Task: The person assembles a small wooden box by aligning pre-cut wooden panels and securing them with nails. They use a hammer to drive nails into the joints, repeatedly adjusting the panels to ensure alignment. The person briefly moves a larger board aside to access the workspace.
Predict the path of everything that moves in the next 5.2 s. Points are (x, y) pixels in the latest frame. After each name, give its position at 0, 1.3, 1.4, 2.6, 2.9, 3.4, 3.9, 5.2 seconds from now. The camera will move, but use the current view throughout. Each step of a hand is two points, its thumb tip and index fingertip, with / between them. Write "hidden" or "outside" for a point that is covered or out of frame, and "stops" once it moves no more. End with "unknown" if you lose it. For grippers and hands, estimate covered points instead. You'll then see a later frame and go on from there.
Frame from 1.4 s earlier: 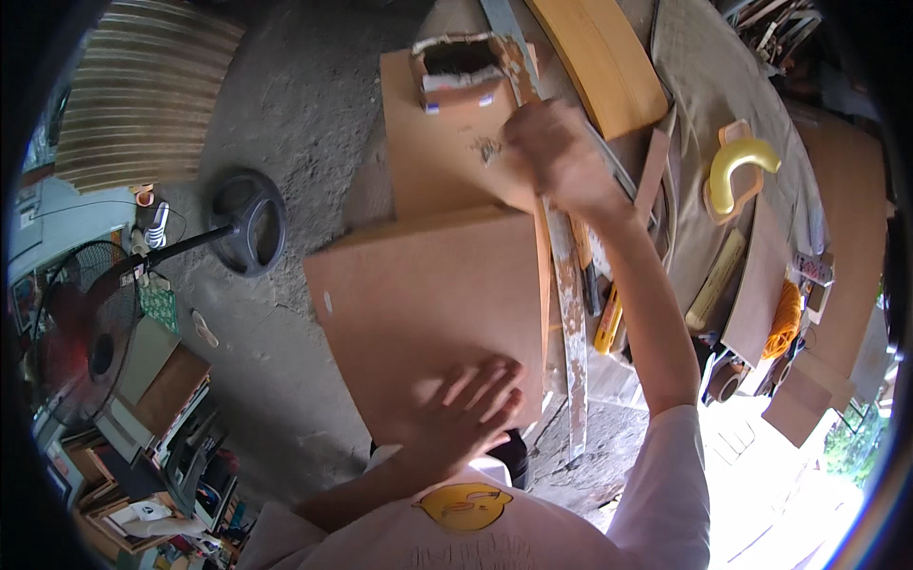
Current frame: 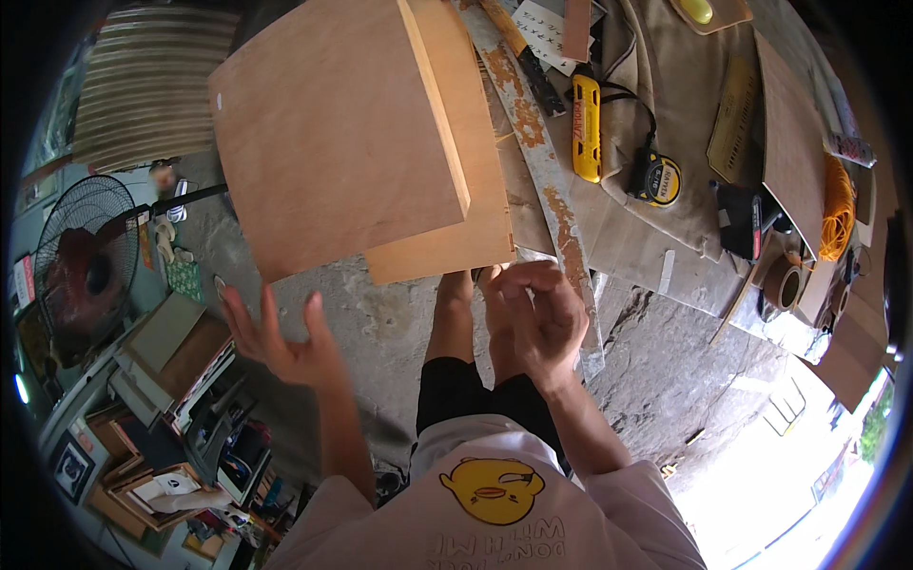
plywood box: (340, 140) (344, 124) (343, 122) (348, 128) (345, 130) (346, 128) (343, 129) (359, 133)
hammer with wooden handle: (514, 40) (514, 40) (514, 40) (514, 40) (514, 40) (514, 40) (514, 40) (568, 259)
small nail: hidden hidden hidden (448, 223) (448, 220) (447, 211) (451, 209) (482, 205)
left hand: (307, 291)/(281, 284) (246, 193)/(249, 188) (246, 193)/(250, 188) (442, 228)/(439, 218) (441, 222)/(438, 211) (434, 213)/(434, 206) (444, 217)/(445, 204) (474, 222)/(468, 209)
right hand: (502, 292)/(505, 284) (427, 243)/(445, 204) (425, 244)/(445, 203) (435, 242)/(447, 214) (436, 241)/(450, 212) (436, 241)/(450, 211) (453, 238)/(465, 208) (606, 324)/(608, 318)

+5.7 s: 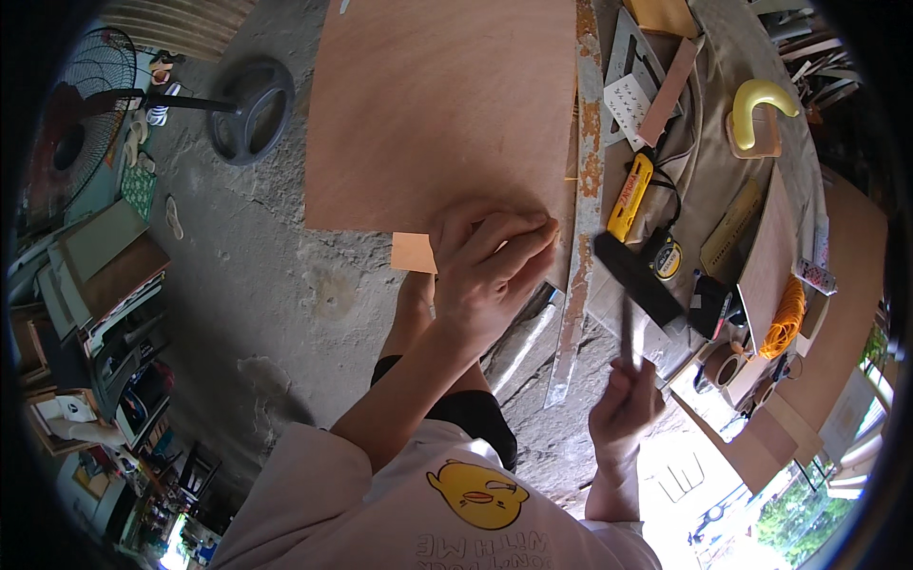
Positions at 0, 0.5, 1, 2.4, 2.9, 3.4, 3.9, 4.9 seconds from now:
plywood box: (442, 114) (444, 113) (451, 113) (451, 101) (442, 95) stops
hammer with wooden handle: (631, 322) (626, 318) (636, 363) (683, 295) (650, 172) (653, 119) (651, 133) (659, 64)
left hand: (540, 242)/(551, 231) (537, 247)/(527, 226) (519, 253)/(529, 230) (511, 262)/(525, 226) outside (485, 4)/(494, 0) (503, 3)/outside (524, 126)/(557, 97)
right hand: (613, 364)/(619, 354) (616, 371)/(623, 359) (614, 369)/(617, 361) (645, 348)/(625, 355) (609, 246)/(595, 270) (612, 188)/(599, 207) (604, 203)/(588, 221) (553, 148)/(559, 155)

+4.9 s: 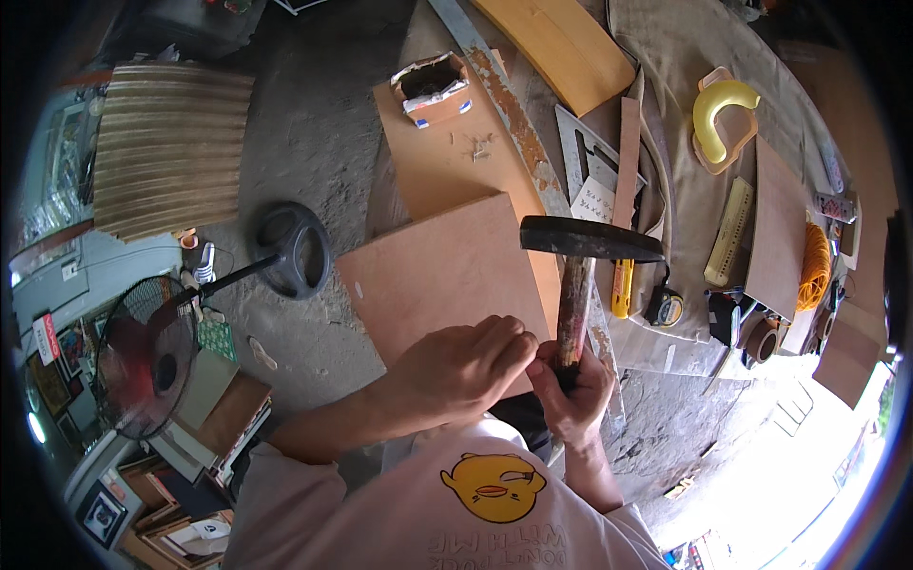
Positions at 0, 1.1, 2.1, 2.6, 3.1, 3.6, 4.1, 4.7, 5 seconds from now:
plywood box: (445, 285) (445, 285) (437, 278) (443, 298) (481, 287) (475, 291) (455, 288) (452, 290) (449, 294)
hammer with wooden handle: (576, 292) (603, 351) (573, 115) (596, 308) (591, 294) (599, 306) (617, 345) (599, 368) (589, 365)
left hand: (506, 362)/(518, 344) (310, 295)/(315, 282) (341, 363)/(352, 343) (519, 353)/(519, 352) (516, 333)/(515, 331) (524, 334)/(522, 336) (528, 337)/(527, 339) (521, 334)/(522, 334) (529, 334)/(530, 335)
right hand: (528, 361)/(536, 353) (564, 388)/(572, 363) (566, 177)/(557, 165) (543, 343)/(548, 319) (521, 339)/(529, 307) (536, 340)/(540, 320) (570, 381)/(569, 366) (572, 403)/(570, 384) (581, 406)/(583, 394)

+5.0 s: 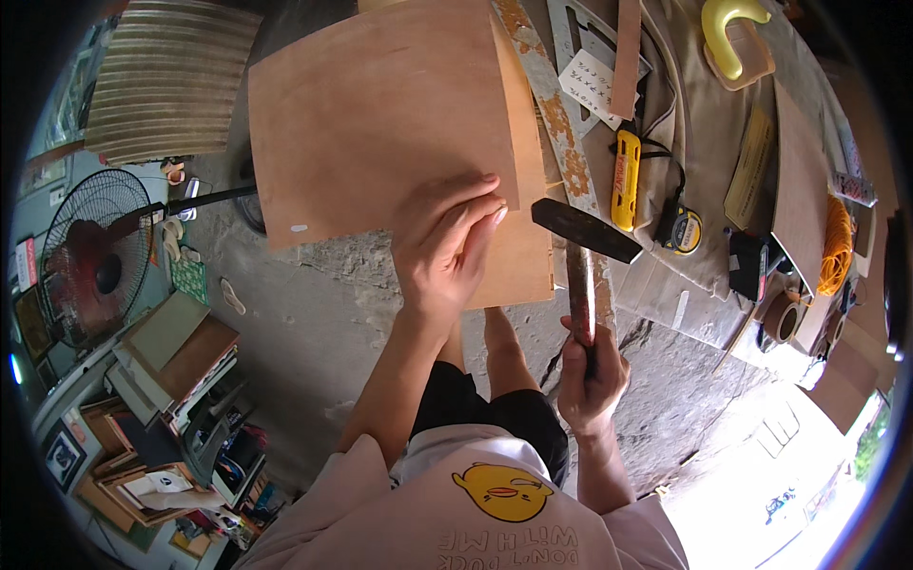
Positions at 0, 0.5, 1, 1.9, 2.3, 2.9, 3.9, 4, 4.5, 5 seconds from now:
plywood box: (382, 125) (380, 128) (376, 127) (394, 127) (395, 125) (394, 117) (364, 116) (379, 118) (411, 164) (414, 132)
hammer with wooden handle: (581, 282) (611, 283) (653, 270) (653, 286) (728, 368) (596, 264) (595, 218) (598, 206) (567, 12) (621, 114)
left hand: (494, 205)/(494, 201) (508, 206)/(507, 204) (518, 210)/(510, 202) (505, 220)/(502, 214) (508, 220)/(505, 209) (506, 220)/(507, 207) (280, 66)/(281, 63) (275, 59)/(283, 57) (316, 249)/(321, 242) (515, 178)/(471, 77)
right hand: (567, 342)/(571, 326) (591, 339)/(602, 319) (616, 341)/(626, 329) (626, 355)/(626, 352) (611, 357)/(614, 355) (595, 337)/(601, 343) (541, 263)/(547, 237) (544, 233)/(557, 207) (540, 50)/(527, 50) (621, 147)/(638, 155)

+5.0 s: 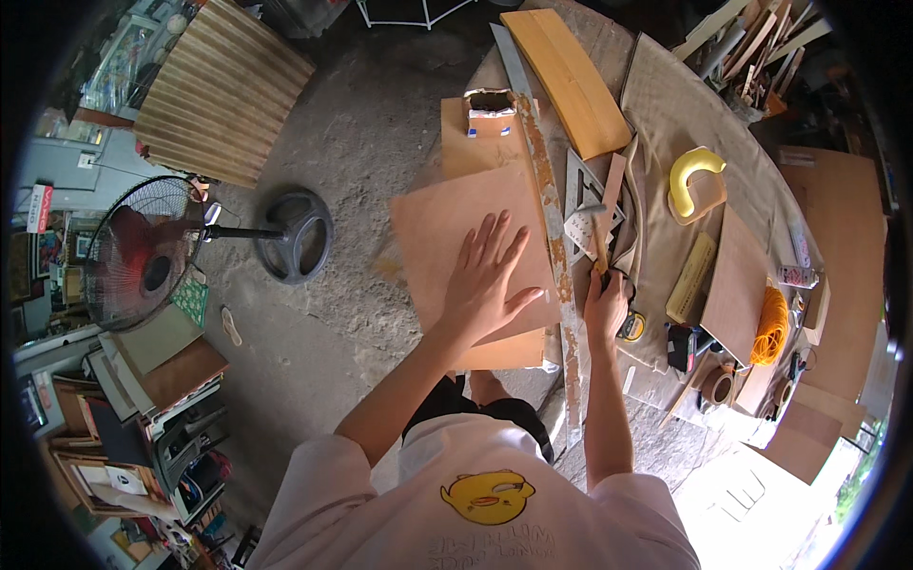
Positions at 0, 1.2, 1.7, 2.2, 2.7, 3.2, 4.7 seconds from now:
plywood box: (474, 254) (457, 279) (454, 264) (454, 264) (454, 264) (455, 271) (458, 261)
hammer with wooden handle: (599, 245) hidden (587, 261) (587, 261) (587, 261) (590, 251) (576, 369)
small nail: hidden hidden hidden (531, 423) (530, 383) (528, 338) (537, 329)
left hand: (532, 294)/(521, 236) (533, 353)/(536, 346) (524, 384)/(534, 365) (521, 428)/(527, 426) (512, 331)/(512, 326) (519, 332)/(521, 331) (529, 327)/(530, 325)
right hand: (595, 270)/(606, 275) (544, 162)/(543, 156) (561, 381)/(563, 371) (537, 437)/(539, 424) (596, 313)/(602, 307) (595, 276)/(606, 267) (573, 405)/(579, 394)

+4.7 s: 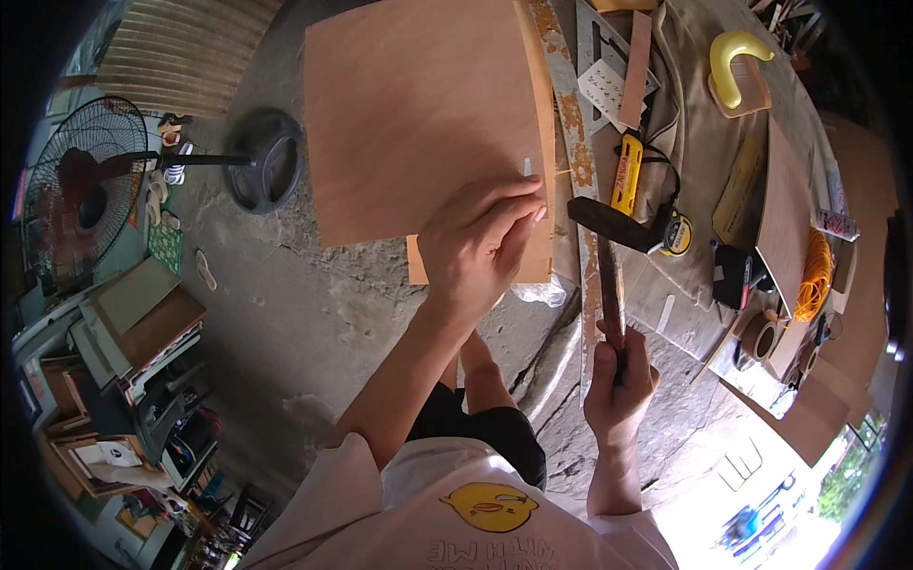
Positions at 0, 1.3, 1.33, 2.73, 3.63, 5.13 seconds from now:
plywood box: (425, 121) (434, 135) (429, 136) (441, 122) (443, 115) (429, 138)
hammer with wooden handle: (611, 282) (618, 268) (625, 268) (630, 286) (604, 265) hidden
left hand: (534, 206)/(535, 200) (542, 211)/(539, 208) (541, 211)/(538, 207) (525, 218)/(517, 222) (526, 224)/(518, 225) (456, 82)/(456, 44)
right hand: (601, 344)/(610, 327) (620, 337)/(622, 325) (624, 336)/(625, 325) (616, 339)/(622, 335) (619, 332)/(619, 343) (566, 57)/(561, 47)

